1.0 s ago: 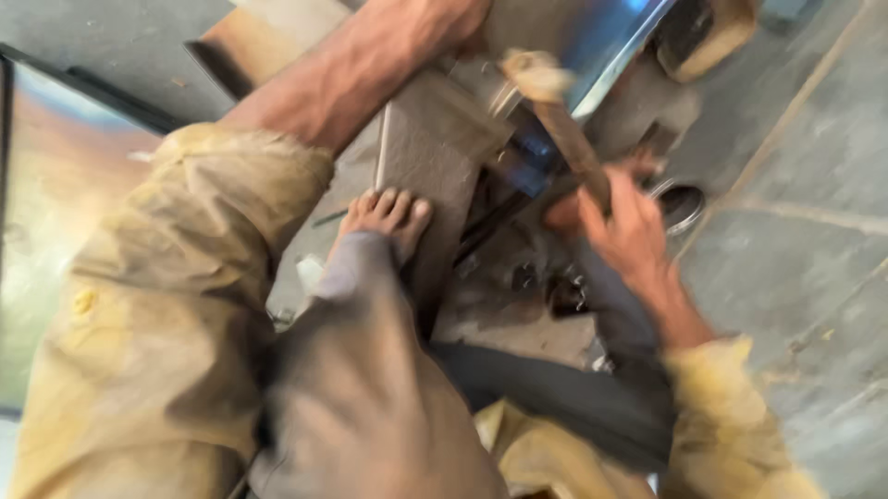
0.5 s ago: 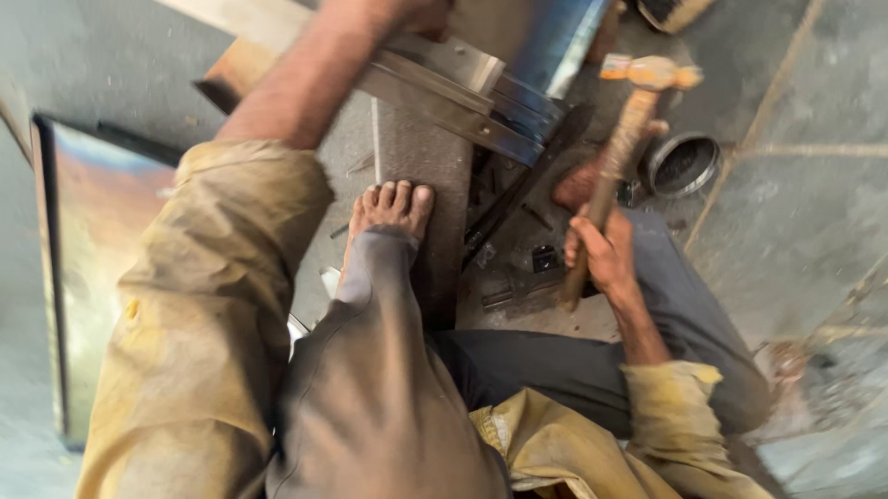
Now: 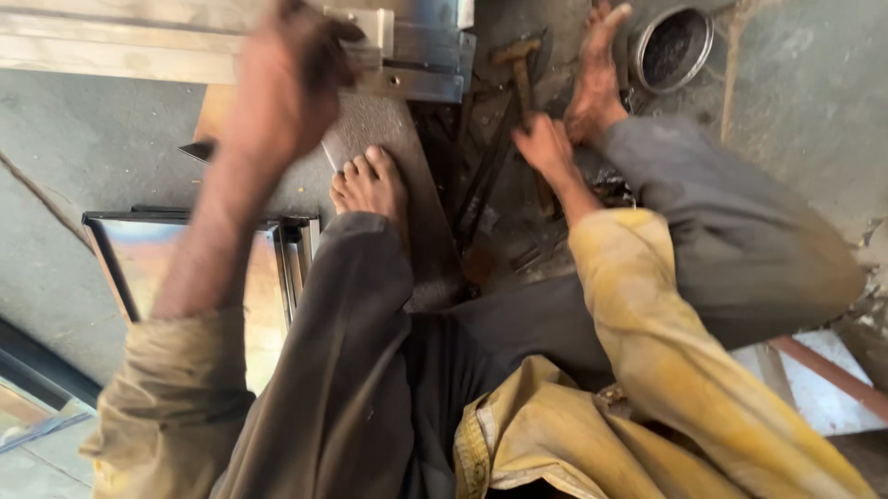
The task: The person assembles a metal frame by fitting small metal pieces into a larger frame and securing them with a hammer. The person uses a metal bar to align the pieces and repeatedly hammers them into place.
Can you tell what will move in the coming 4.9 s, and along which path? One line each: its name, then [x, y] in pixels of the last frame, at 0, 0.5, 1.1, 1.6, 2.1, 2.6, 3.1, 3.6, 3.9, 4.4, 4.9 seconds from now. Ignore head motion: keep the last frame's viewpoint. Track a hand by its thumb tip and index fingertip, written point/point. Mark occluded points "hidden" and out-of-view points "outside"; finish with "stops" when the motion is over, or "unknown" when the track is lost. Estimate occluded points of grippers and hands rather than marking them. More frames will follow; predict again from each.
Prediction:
metal hammer with wooden handle: [526, 108] [553, 104] stops
wooden mallet: hidden hidden hidden hidden [498, 59] [546, 115] [547, 102] [500, 102] [496, 109] [488, 114] [587, 92]
dark flat metal bar: hidden hidden hidden [375, 21] [421, 46] [431, 50] [429, 61] [412, 46] [403, 50] [404, 53] outside
large sheet-metal frame panel: [208, 35] outside stops
left hand: [347, 65]/[355, 41] [428, 176]/[433, 170] [412, 70]/[396, 4] [445, 15]/outside [448, 61]/[439, 7] [445, 65]/[441, 12] [437, 69]/[443, 20] [421, 66]/[439, 18] [415, 62]/[430, 16] [425, 66]/[426, 15] outside
right hand: [516, 131]/[529, 122] [473, 134]/[486, 128] [493, 167]/[499, 169] outside/[533, 13] [492, 18]/[494, 22] [530, 139]/[527, 128] [522, 112]/[516, 104] [487, 148]/[489, 123] [478, 152]/[496, 126] [468, 155]/[480, 132] [577, 87]/[573, 77]

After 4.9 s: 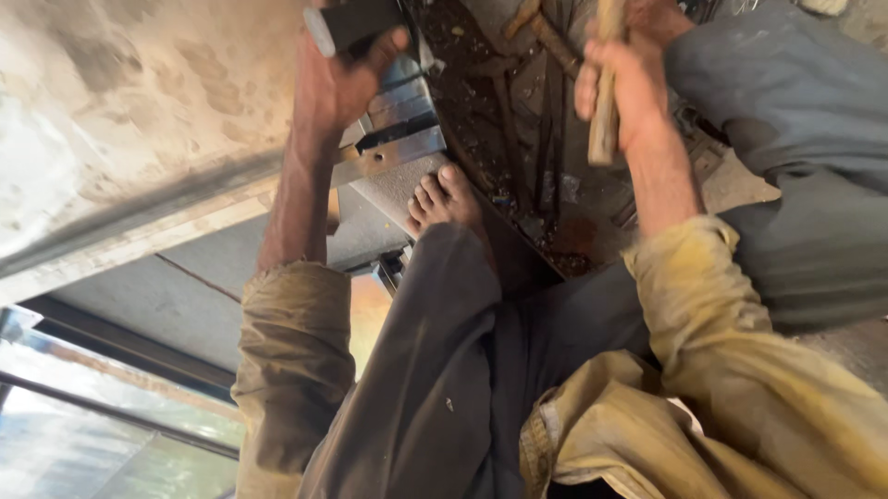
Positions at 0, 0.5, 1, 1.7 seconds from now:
wooden mallet: [609, 49] [570, 49] [496, 67] [479, 42]
dark flat metal bar: [355, 24] [367, 29] [350, 36] [351, 41]
left hand: [404, 33]/[377, 15] [404, 43]/[392, 35] [392, 42]/[366, 19] [389, 49]/[352, 7]
right hand: [593, 51]/[588, 36] [529, 68]/[528, 72] [481, 119]/[485, 82] [462, 90]/[471, 70]

